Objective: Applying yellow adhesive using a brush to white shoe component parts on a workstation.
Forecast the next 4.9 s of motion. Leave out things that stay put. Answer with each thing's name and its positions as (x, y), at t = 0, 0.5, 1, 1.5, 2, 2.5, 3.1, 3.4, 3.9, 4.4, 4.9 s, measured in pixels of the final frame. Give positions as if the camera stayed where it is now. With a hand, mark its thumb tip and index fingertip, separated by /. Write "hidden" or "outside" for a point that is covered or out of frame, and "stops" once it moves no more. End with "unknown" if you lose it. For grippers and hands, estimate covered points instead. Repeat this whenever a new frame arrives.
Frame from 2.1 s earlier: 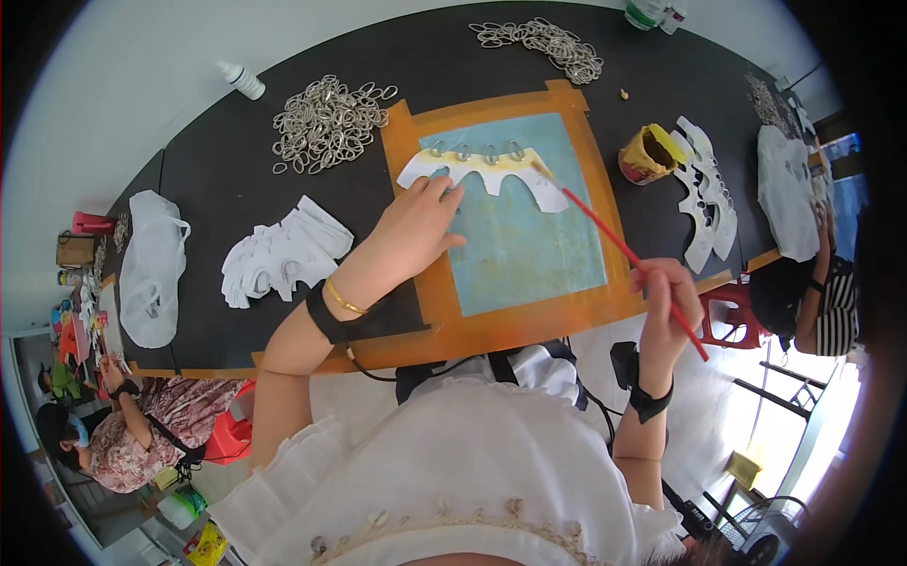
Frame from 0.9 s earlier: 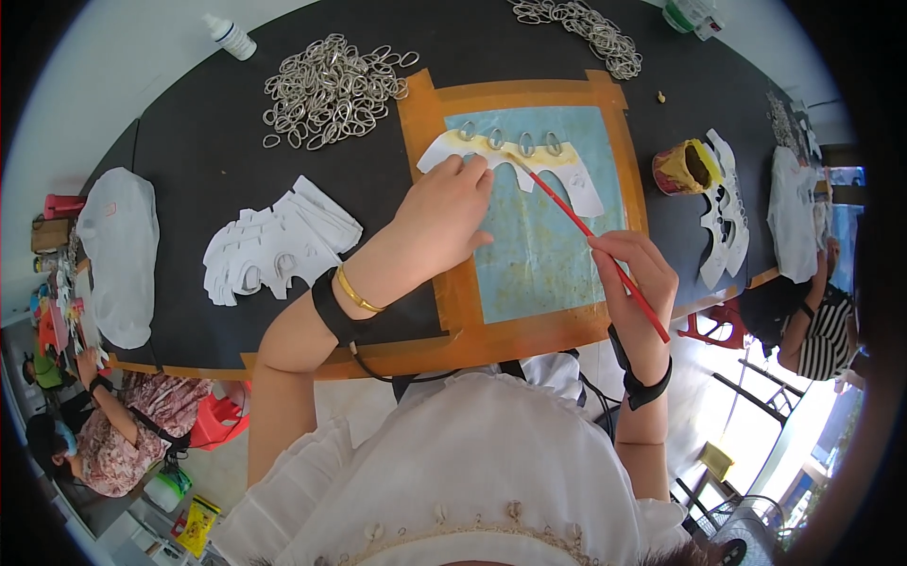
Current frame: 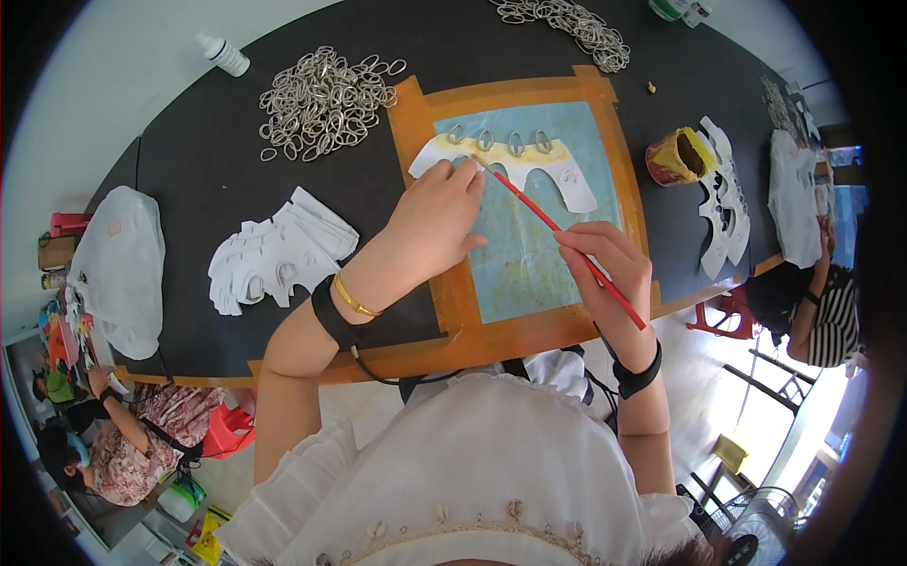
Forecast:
red-handled glue brush: (560, 233) (575, 230) (598, 242) (603, 248) (766, 269) (746, 205) (710, 243) (635, 224) (639, 225) (620, 237) (666, 248)
right hand: (572, 250)/(570, 238) (584, 247)/(583, 236) (605, 260)/(605, 249) (612, 263)/(612, 253) (784, 280)/(767, 275) (755, 192)/(742, 200) (748, 262)/(726, 265) (641, 225)/(640, 230) (643, 223)/(642, 229) (622, 260)/(626, 252) (695, 273)/(687, 261)

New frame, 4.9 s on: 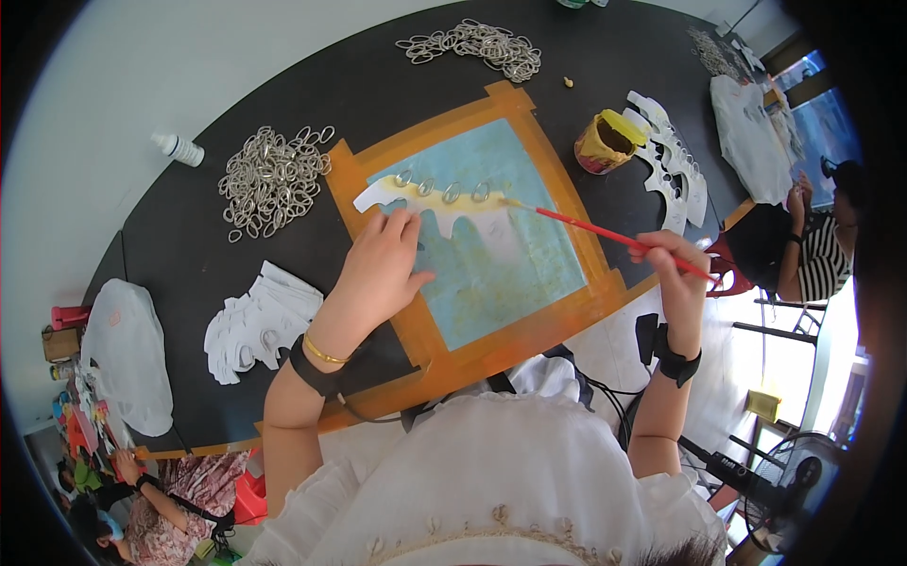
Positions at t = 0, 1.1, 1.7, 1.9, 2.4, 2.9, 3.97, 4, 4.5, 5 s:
red-handled glue brush: (612, 235) (701, 196) (713, 200) (714, 204) (502, 183) (467, 192) (563, 199) (593, 204) (689, 197) (667, 203)
left hand: (423, 275)/(417, 222) (419, 274)/(412, 219) (419, 276)/(412, 221) (422, 273)/(417, 221) (428, 273)/(417, 216) (431, 274)/(421, 216) (427, 272)/(417, 216) (425, 274)/(415, 217) (413, 273)/(403, 214) (415, 261)/(389, 205)
right hand: (648, 250)/(637, 241) (712, 195)/(703, 192) (735, 202)/(720, 199) (761, 224)/(742, 216) (547, 178)/(534, 178) (493, 189)/(489, 185) (598, 201)/(587, 204) (634, 210)/(620, 210) (680, 197)/(677, 193) (643, 226)/(647, 194)

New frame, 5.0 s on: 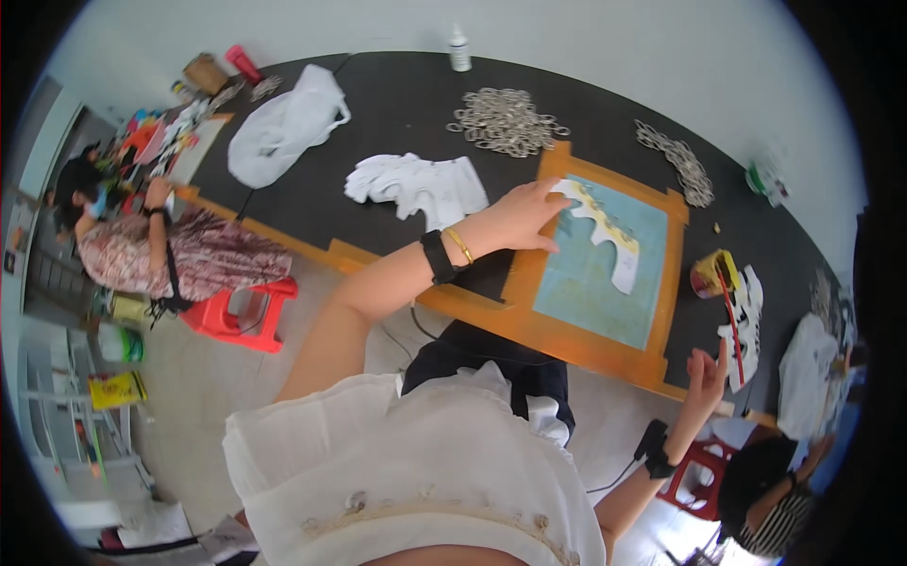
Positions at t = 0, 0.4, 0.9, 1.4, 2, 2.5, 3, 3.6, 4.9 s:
red-handled glue brush: (731, 323) (731, 323) (731, 323) (731, 323) (731, 323) (731, 323) (731, 323) (743, 321) (735, 359)
plain white notched shoe piece: hidden hidden hidden hidden (411, 178) (580, 211) (614, 254) (609, 247) (609, 247)
left hand: (552, 249)/(569, 201) (409, 186)/(408, 163) (378, 191)/(369, 177) (360, 185)/(354, 178) (364, 166)/(352, 161) (540, 175)/(544, 180) (552, 231)/(556, 197) (707, 312)/(732, 246) (707, 300)/(727, 263)
right hand: (698, 360)/(715, 341) (651, 319)/(659, 293) (652, 280)/(666, 243) (616, 273)/(644, 228) (622, 263)/(645, 219) (633, 246)/(642, 213) (638, 290)/(660, 262) (734, 316)/(734, 309) (742, 380)/(734, 367)

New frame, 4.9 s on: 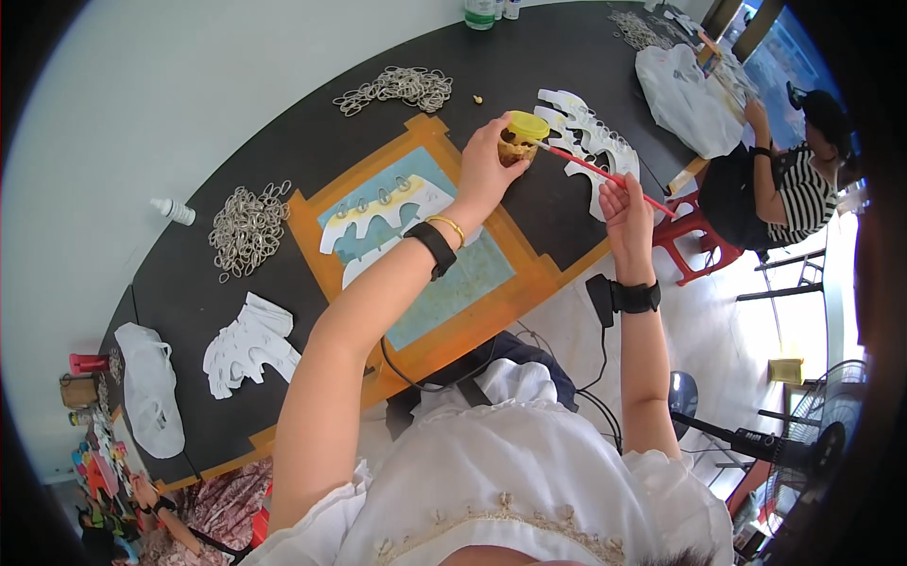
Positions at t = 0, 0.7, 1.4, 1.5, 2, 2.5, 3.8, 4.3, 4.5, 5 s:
red-handled glue brush: (604, 174) (605, 181) (757, 168) (750, 165) (433, 300) (435, 292) (434, 286) (468, 355) (460, 352) (447, 352)
plain white notched shoe piece: (374, 259) (374, 259) (374, 259) (374, 259) (374, 259) (374, 259) (370, 259) (366, 323) stops
left hand: (527, 161)/(509, 116) (525, 161)/(506, 117) (520, 301)/(525, 245) (479, 348)/(490, 300) (399, 325)/(368, 294) (408, 321)/(372, 291) (392, 321)/(373, 297) (398, 379)/(392, 376) (394, 379)/(382, 374) (394, 366)/(388, 362)
right hand: (631, 176)/(612, 176) (617, 210)/(607, 202) (754, 242)/(752, 199) (744, 277)/(740, 225) (463, 308)/(441, 303) (464, 300)/(441, 297) (463, 291)/(448, 290) (499, 359)/(485, 362) (493, 359)/(480, 362) (469, 367)/(468, 358)

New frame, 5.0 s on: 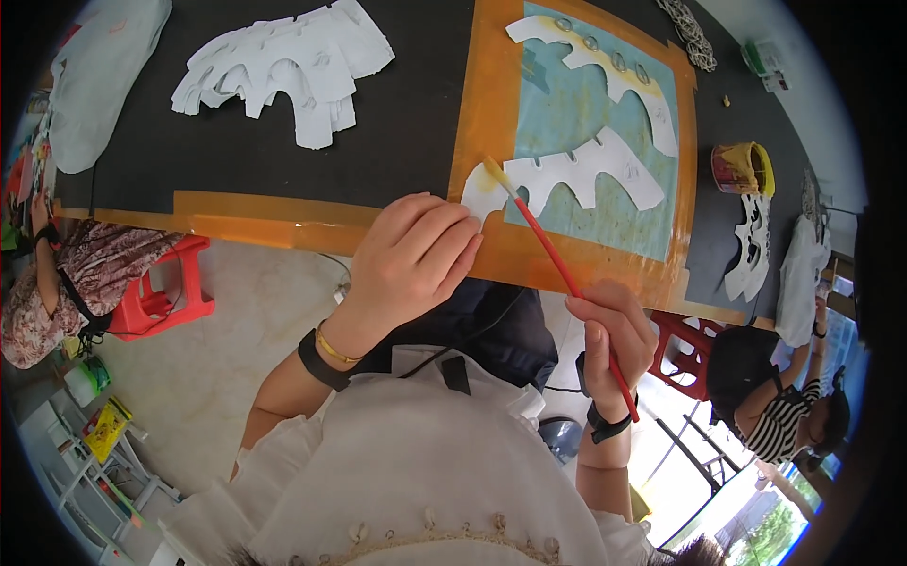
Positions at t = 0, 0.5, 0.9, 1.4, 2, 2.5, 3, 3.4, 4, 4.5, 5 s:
red-handled glue brush: (570, 282) (589, 284) (576, 278) (588, 283) (542, 294) (649, 267) (738, 247) (755, 261) (797, 269) (782, 232) (773, 259)
plain white notched shoe piece: (572, 170) (574, 168) (570, 164) (571, 160) (571, 162) (580, 189) stops
left hand: (464, 233)/(472, 224) (463, 230)/(474, 225) (461, 229)/(471, 220) (461, 229)/(471, 224) (465, 231)/(469, 227) (469, 228)/(473, 220) (445, 228)/(449, 222) stops
right hand: (577, 320)/(575, 306) (614, 320)/(601, 317) (610, 310)/(597, 304) (599, 331)/(602, 314) (543, 345)/(545, 321) (701, 323)/(669, 301) (754, 314)/(737, 312) (767, 310)/(752, 298) (816, 260)/(791, 257) (788, 205)/(768, 215) (792, 272)/(778, 264)

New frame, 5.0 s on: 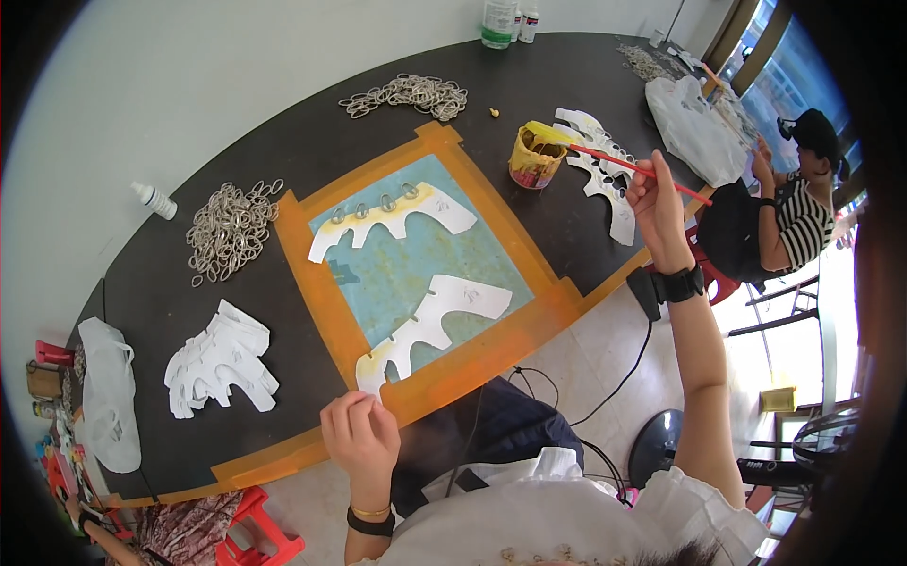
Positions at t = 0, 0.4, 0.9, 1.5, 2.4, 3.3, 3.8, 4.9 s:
red-handled glue brush: (633, 168) (600, 160) (628, 168) (635, 183) (496, 375) (483, 384) (494, 386) (480, 400)
left hand: (372, 405)/(370, 402) (371, 405)/(369, 402) (372, 407)/(370, 404) (372, 404)/(369, 402) (393, 410)/(385, 404) (418, 393)/(413, 369) stops
right hand: (657, 154)/(641, 166) (634, 180)/(627, 180) (654, 180)/(640, 169) (636, 211)/(637, 203) (524, 398)/(516, 384) (499, 400)/(481, 392) (506, 402)/(491, 394) (501, 418)/(483, 410)

